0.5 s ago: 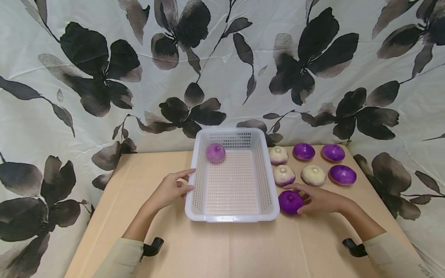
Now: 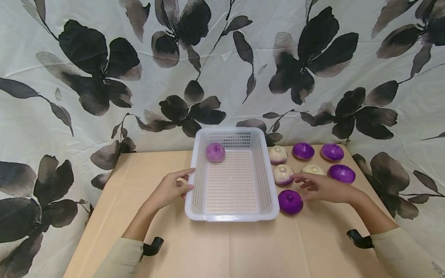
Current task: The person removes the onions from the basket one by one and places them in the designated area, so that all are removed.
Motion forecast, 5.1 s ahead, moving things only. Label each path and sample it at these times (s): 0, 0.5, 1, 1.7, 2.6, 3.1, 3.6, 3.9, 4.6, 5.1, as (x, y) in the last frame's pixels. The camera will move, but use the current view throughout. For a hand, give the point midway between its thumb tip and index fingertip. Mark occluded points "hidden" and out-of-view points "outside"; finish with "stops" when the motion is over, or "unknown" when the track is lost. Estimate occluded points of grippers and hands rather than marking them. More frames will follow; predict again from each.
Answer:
light purple onion: (215, 152) (215, 152) (215, 152) (215, 152) (215, 152) (214, 152) (215, 152) (217, 146) (223, 128) (240, 128)
right hand: (296, 188) (280, 166) (248, 147) (224, 141) (216, 146) (214, 149) (213, 148) (215, 143) (219, 124) (236, 126)

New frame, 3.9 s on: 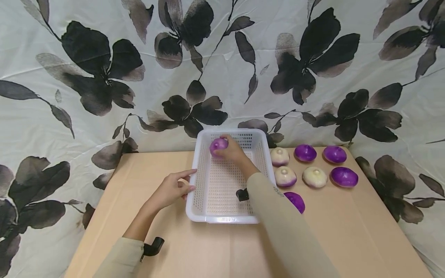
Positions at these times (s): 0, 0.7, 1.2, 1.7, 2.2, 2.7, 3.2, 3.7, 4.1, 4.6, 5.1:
light purple onion: (219, 148) (225, 129) (242, 130) (278, 145) (306, 166) (323, 188) (323, 199) stops
right hand: (216, 144) (221, 125) (238, 127) (275, 142) (303, 164) (319, 187) (321, 195) (323, 195) (325, 195) stops

